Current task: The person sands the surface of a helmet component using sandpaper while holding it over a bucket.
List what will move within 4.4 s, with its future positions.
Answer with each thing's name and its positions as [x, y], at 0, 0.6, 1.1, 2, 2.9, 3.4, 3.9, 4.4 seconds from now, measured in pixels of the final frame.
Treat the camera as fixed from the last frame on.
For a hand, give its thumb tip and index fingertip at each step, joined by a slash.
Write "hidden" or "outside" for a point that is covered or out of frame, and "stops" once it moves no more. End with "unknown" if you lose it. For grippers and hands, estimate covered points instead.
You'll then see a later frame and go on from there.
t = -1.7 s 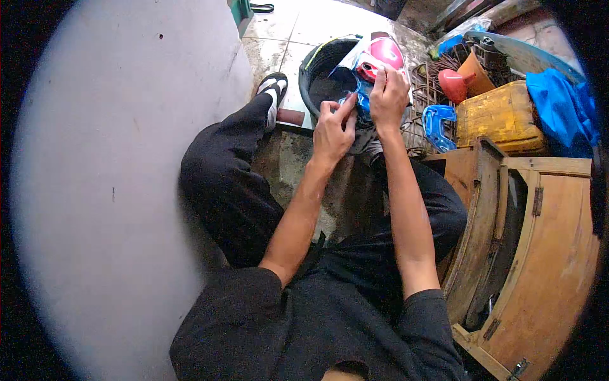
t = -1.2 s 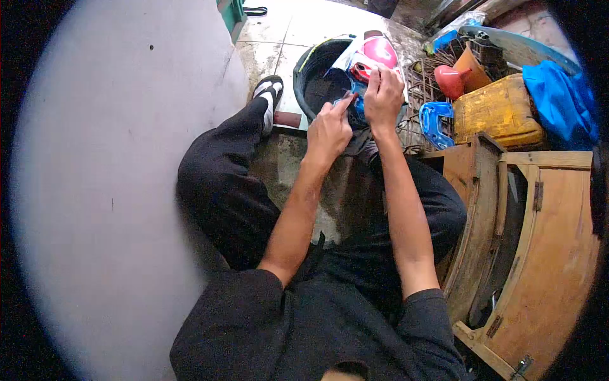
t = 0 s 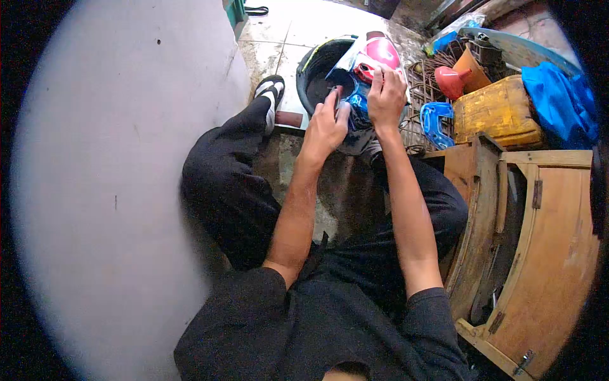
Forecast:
pink, white and blue plastic shell: [365, 77] [366, 77] [367, 77] [367, 77] [367, 77] [368, 77] [369, 77] [377, 82]
folded brown sandpaper: [338, 93] [348, 93] [336, 92] [346, 97] [349, 95] [354, 86] [354, 87] [349, 95]
left hand: [344, 102]/[339, 85] [352, 105]/[355, 96] [340, 105]/[343, 98] [347, 105]/[352, 97] [350, 106]/[356, 96] [354, 100]/[360, 90] [355, 104]/[360, 96] [348, 112]/[358, 100]
right hand: [376, 70]/[379, 66] [376, 71]/[380, 67] [377, 71]/[381, 67] [377, 71]/[381, 66] [379, 71]/[381, 67] [381, 70]/[381, 67] [381, 71]/[382, 68] [410, 64]/[383, 71]

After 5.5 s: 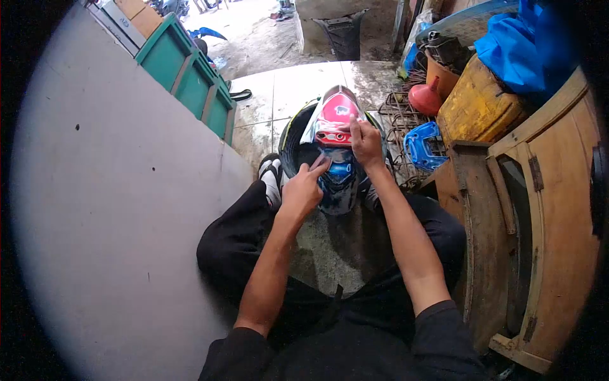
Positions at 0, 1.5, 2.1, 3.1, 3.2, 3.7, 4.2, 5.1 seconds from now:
pink, white and blue plastic shell: [336, 142] [328, 153] stops
folded brown sandpaper: [319, 162] [316, 178] [313, 178] [314, 184] [321, 180] [314, 185] [322, 178] [317, 182]
left hand: [314, 183]/[329, 160] [320, 198]/[324, 174] [313, 185]/[316, 177] [309, 200]/[321, 184] [314, 197]/[326, 184] stops
right hand: [353, 117]/[344, 127] [334, 135]/[342, 144] stops

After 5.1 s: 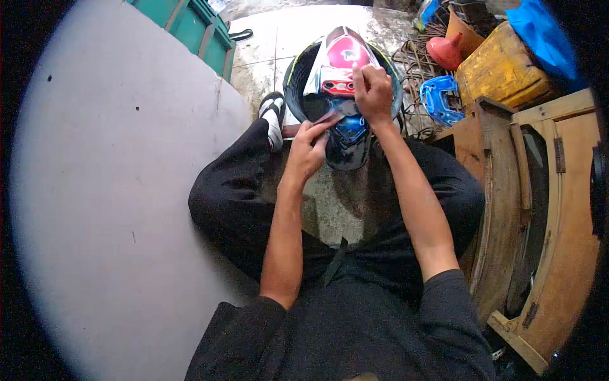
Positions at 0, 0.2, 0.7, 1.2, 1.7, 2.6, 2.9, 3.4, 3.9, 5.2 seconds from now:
folded brown sandpaper: [327, 119] [337, 117] [331, 120] [327, 118] [326, 122] [332, 123] [323, 122] [328, 119] [324, 130] [322, 132]
left hand: [325, 135]/[333, 120] [330, 134]/[339, 119] [323, 115]/[333, 117] [312, 107]/[329, 116] [310, 109]/[333, 119] [315, 115]/[335, 121] [310, 116]/[332, 121] [328, 125]/[336, 117] [333, 135]/[334, 120] [330, 136]/[336, 123]
right hand: [353, 67]/[359, 81] [358, 65]/[355, 77] [369, 62]/[355, 76] [366, 63]/[355, 77] stops

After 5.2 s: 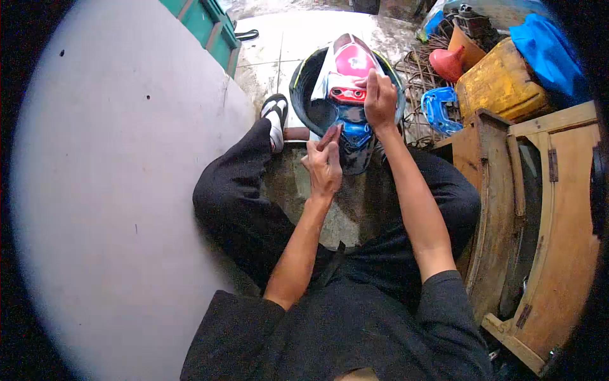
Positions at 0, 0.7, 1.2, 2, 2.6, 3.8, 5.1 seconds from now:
folded brown sandpaper: [329, 135] [330, 136] [332, 121] [327, 136] [334, 124] stops
left hand: [337, 140]/[342, 128] [335, 139]/[339, 126] [337, 128]/[339, 121] [336, 138]/[339, 126] [324, 121]/[336, 121] [321, 118]/[334, 122] [315, 115]/[333, 122]

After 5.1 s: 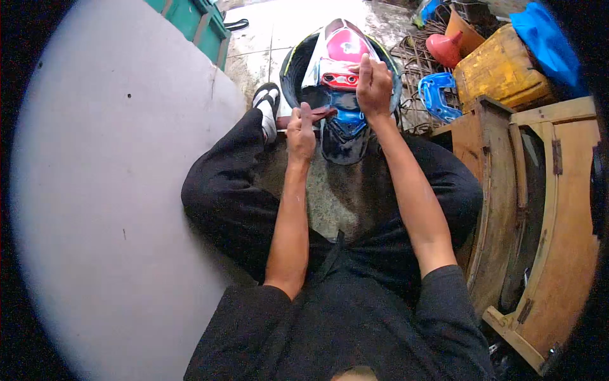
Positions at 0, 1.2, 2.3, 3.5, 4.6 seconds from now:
left hand: [306, 103]/[326, 110] [310, 104]/[332, 111] [309, 99]/[328, 109] [315, 100]/[333, 112] [331, 134]/[327, 118]

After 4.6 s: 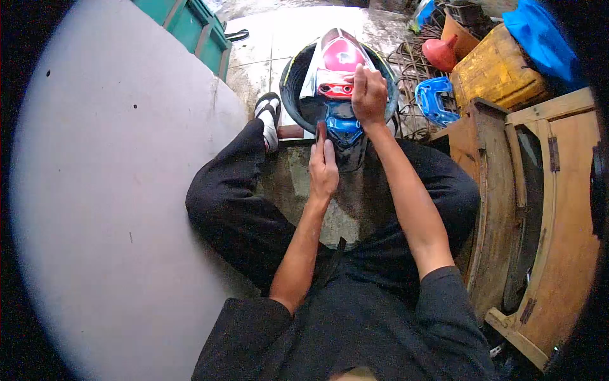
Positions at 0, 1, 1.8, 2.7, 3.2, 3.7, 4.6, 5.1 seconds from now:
folded brown sandpaper: [321, 131] [325, 123] [326, 117] [323, 125] [324, 134] [322, 118] [325, 128] [324, 130]
left hand: [329, 142]/[325, 127] [326, 133]/[327, 122] [330, 131]/[326, 112] [337, 155]/[324, 115] [335, 162]/[324, 122] [332, 143]/[320, 106] [332, 156]/[328, 115] [331, 156]/[325, 118]
right hand: [359, 68]/[351, 79] [358, 69]/[353, 80] [336, 60]/[343, 63] [336, 61]/[345, 53] stops

